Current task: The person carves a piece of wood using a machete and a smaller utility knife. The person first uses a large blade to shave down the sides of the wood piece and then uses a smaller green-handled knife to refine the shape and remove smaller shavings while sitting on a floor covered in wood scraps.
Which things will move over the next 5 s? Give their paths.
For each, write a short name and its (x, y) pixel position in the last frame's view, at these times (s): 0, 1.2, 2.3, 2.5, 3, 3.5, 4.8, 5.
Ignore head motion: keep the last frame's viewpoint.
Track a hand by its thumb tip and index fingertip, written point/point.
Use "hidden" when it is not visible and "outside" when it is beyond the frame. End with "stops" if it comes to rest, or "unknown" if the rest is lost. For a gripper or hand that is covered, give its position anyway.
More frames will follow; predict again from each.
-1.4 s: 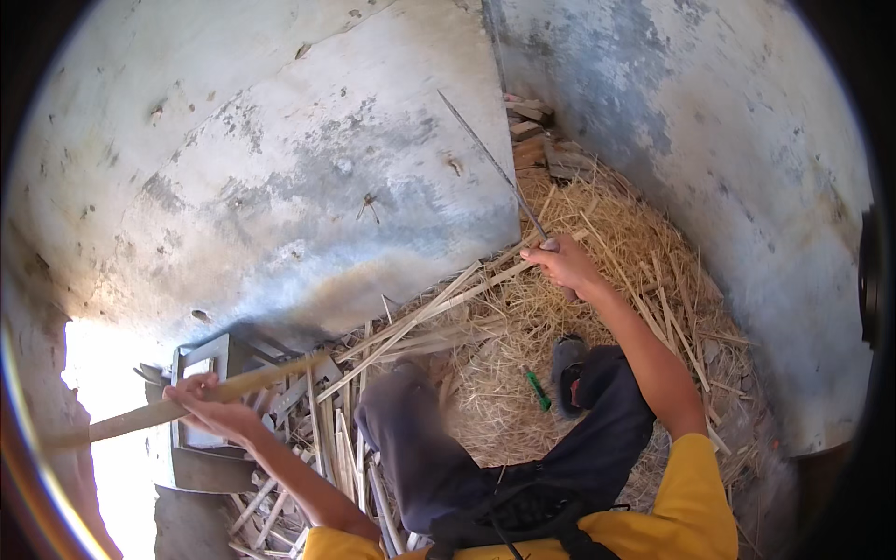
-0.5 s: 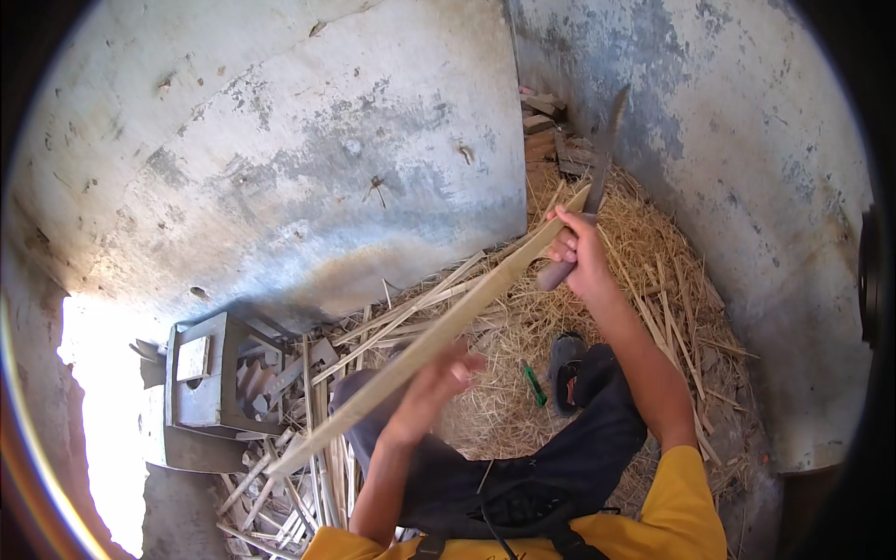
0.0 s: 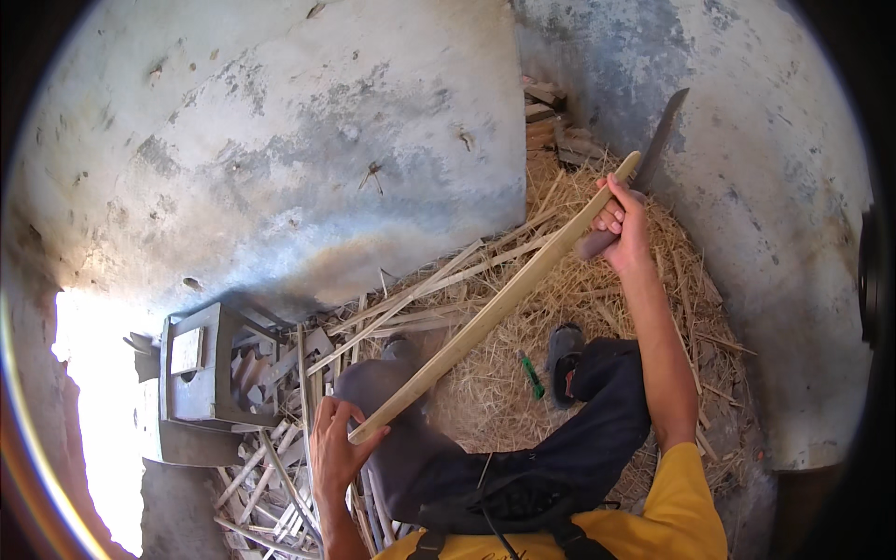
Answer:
long flat bamboo strip: (501, 304) (456, 231) (433, 236) (443, 240) (426, 239) (435, 242) (450, 241) (447, 259)
machete: (643, 179) (407, 279) (405, 260) (383, 324) (387, 296) (384, 310) (381, 333) (430, 215)
left hand: (385, 433)/(357, 416) (464, 395)/(445, 398) (457, 384)/(439, 393) (460, 383)/(440, 393) (460, 385)/(435, 390) (459, 390)/(437, 400) (453, 388)/(434, 395) (446, 408)/(426, 413)
right hand: (612, 177)/(601, 187) (511, 308)/(508, 298) (502, 309)/(492, 296) (495, 327)/(486, 319) (499, 327)/(484, 314) (497, 320)/(483, 308) (496, 311)/(485, 304) (512, 271)/(506, 265)

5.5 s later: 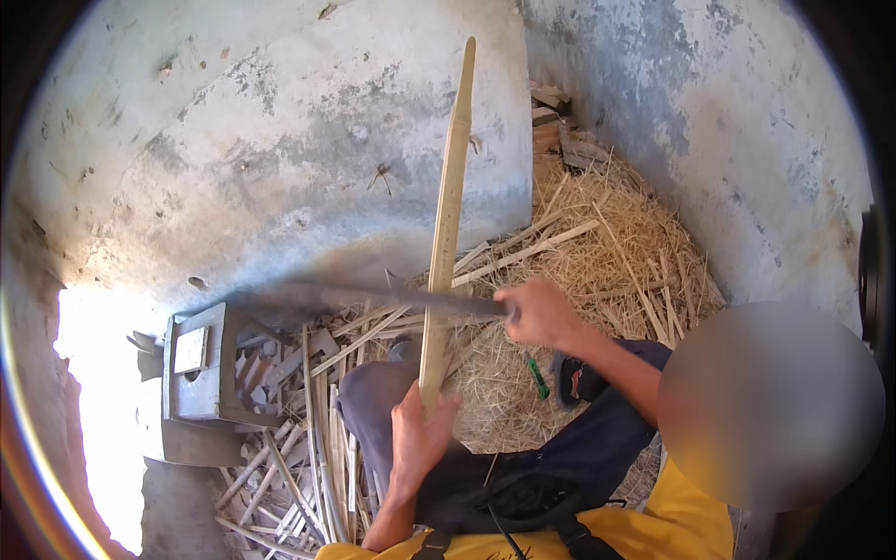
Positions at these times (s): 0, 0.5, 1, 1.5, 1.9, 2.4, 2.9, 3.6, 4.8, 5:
long flat bamboo strip: (445, 241) (456, 254) (426, 243) (446, 240) (473, 269) (461, 305) (482, 310) (480, 259) (480, 270) (475, 275)
machete: (403, 297) (401, 306) (394, 292) (386, 337) (410, 297) (525, 171) (555, 174) (467, 193) (397, 331) (410, 285)
left hand: (456, 397)/(439, 400) (461, 408)/(441, 417) (456, 387)/(436, 395) (459, 390)/(438, 400) (440, 438)/(422, 445) (418, 477)/(400, 483) (392, 465)/(362, 453) (445, 361)/(452, 378) (453, 373)/(447, 401) (452, 378)/(444, 406)
right hand: (511, 304)/(503, 299) (510, 314)/(506, 309) (500, 328)/(484, 312) (498, 329)/(492, 326) (519, 308)/(504, 299) (547, 252)/(534, 246) (528, 241)/(539, 255) (526, 270)/(530, 267) (515, 324)/(513, 304) (524, 305)/(521, 287)

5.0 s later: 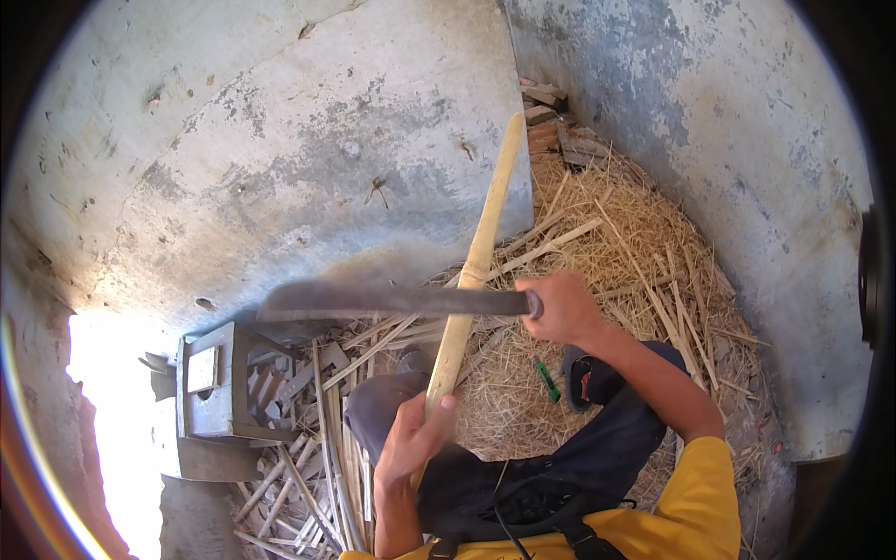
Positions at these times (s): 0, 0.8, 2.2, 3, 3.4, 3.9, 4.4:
long flat bamboo strip: (469, 288) (463, 297) (460, 304) (454, 304) (450, 302) (452, 293) (448, 305)
machete: (406, 301) (408, 280) (422, 283) (432, 230) (419, 258) (393, 342) (427, 243)
left hand: (450, 394)/(444, 421) (443, 403)/(445, 427) (447, 401)/(434, 418) (439, 407)/(429, 419) (442, 405)/(439, 407) (441, 404)/(442, 401) (438, 407)/(442, 416)
right hand: (522, 314)/(519, 296) (520, 305)/(515, 293) (525, 304)/(518, 297) (524, 289)/(518, 279) (513, 314)/(509, 302) (513, 319)/(503, 306) (521, 294)/(516, 285)

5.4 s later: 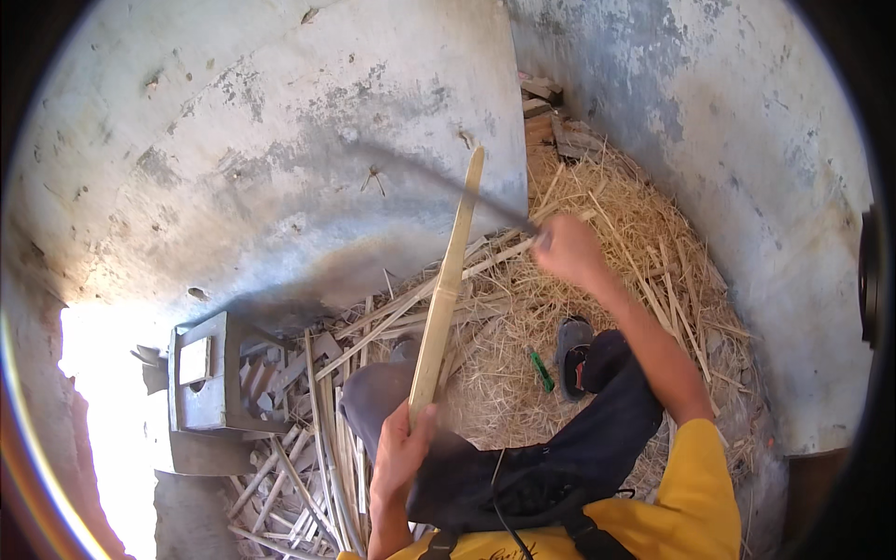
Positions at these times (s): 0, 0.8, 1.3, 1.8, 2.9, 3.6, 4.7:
long flat bamboo strip: (442, 302) (347, 301) (352, 292) (265, 206) (385, 232) (555, 219) (462, 120)
machete: (455, 186) (500, 334) (507, 349) stops
green utility knife: (540, 368) (540, 368) (540, 360) (536, 362) (603, 183) (654, 164) (495, 232)
left hand: (430, 408)/(435, 414) (349, 416)/(353, 430) (337, 410)/(340, 421) (271, 349)/(281, 356) (363, 246)/(367, 221) (454, 334)/(433, 270) (469, 287)/(459, 291)
right hand: (541, 250)/(536, 245) (524, 376)/(532, 375) (546, 376)/(552, 368) (536, 376)/(550, 362) (585, 181)/(572, 165) (641, 139)/(626, 146) (517, 252)/(525, 237)

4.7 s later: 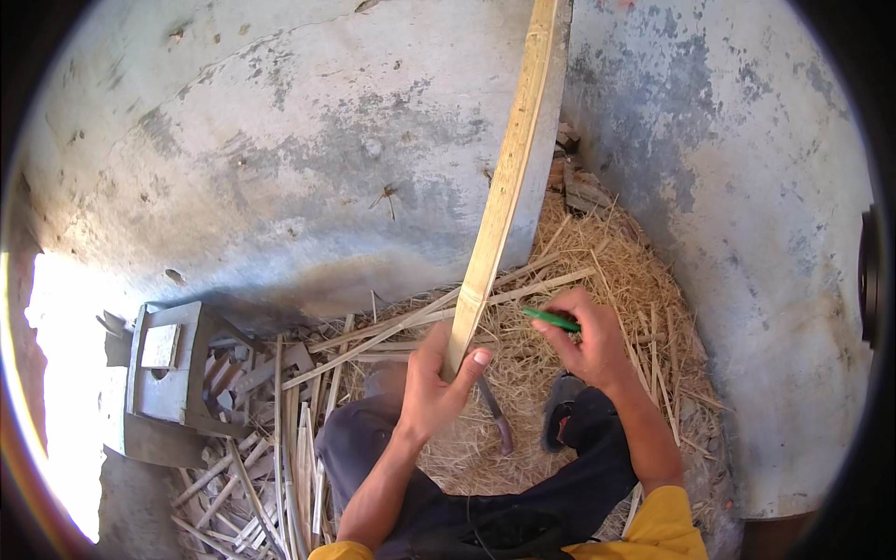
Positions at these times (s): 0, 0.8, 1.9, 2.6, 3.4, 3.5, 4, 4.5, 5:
long flat bamboo strip: (510, 168) (489, 176) (498, 176) (523, 174) (511, 179) (504, 179) (505, 240) (506, 279) (478, 305)
green utility knife: (552, 319) (506, 336) (501, 339) (517, 329) (508, 328) (504, 331) (527, 301) (549, 273) (576, 228)
left hand: (485, 350)/(470, 350) (492, 348)/(484, 347) (483, 339)/(467, 348) (497, 348)/(476, 348) (479, 357)/(468, 362) (477, 359)/(465, 368) (464, 412)/(448, 417) (450, 458)/(433, 470) (416, 496)/(419, 513)
right hand: (541, 321)/(551, 308) (501, 352)/(510, 325) (500, 352)/(503, 325) (512, 345)/(512, 314) (507, 340)/(510, 312) (508, 339)/(509, 311) (526, 307)/(528, 284) (546, 283)/(547, 263) (580, 243)/(564, 249)

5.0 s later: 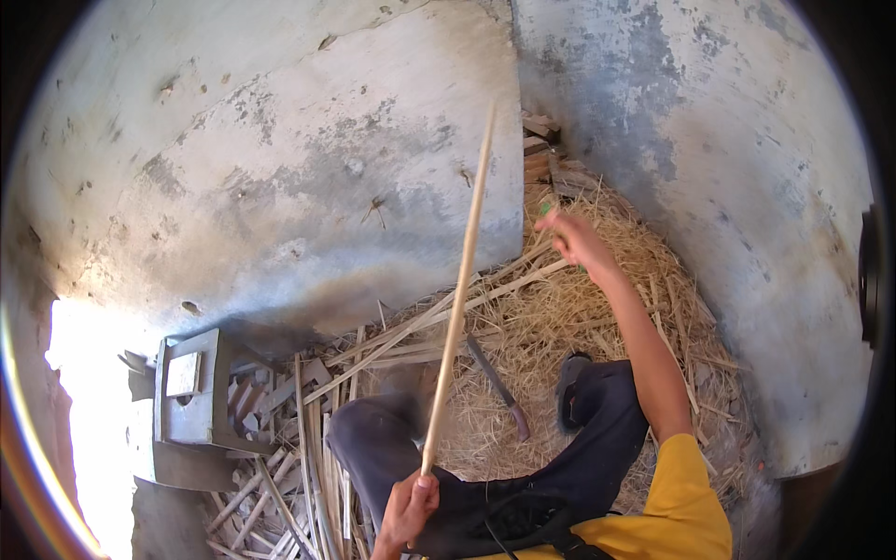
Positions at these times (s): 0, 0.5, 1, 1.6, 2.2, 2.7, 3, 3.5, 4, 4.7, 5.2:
long flat bamboo strip: (461, 291) (439, 222) (496, 186) (476, 193) (472, 193) (487, 239) (501, 279) (442, 250) (456, 228) (462, 229) (486, 276)
green utility knife: (546, 210) (527, 240) (503, 303) (482, 320) (483, 322) (521, 251) (558, 206) (497, 303) (473, 358) (479, 349) (533, 225)
left hand: (424, 474)/(431, 494) (406, 352)/(435, 391) (459, 338)/(474, 357) (458, 345)/(459, 351) (457, 353)/(452, 364) (463, 388)/(453, 398) (456, 437)/(448, 443) (438, 419)/(431, 431) (442, 392)/(445, 409) (454, 401)/(439, 410) (460, 441)/(449, 449)
right hand: (548, 221)/(537, 231) (519, 259)/(524, 253) (498, 315)/(507, 292) (480, 334)/(485, 310) (479, 334)/(486, 310) (512, 260)/(516, 248) (550, 209)/(552, 212) (493, 313)/(501, 305) (473, 372)/(477, 350) (478, 365)/(481, 339) (527, 227)/(525, 228)

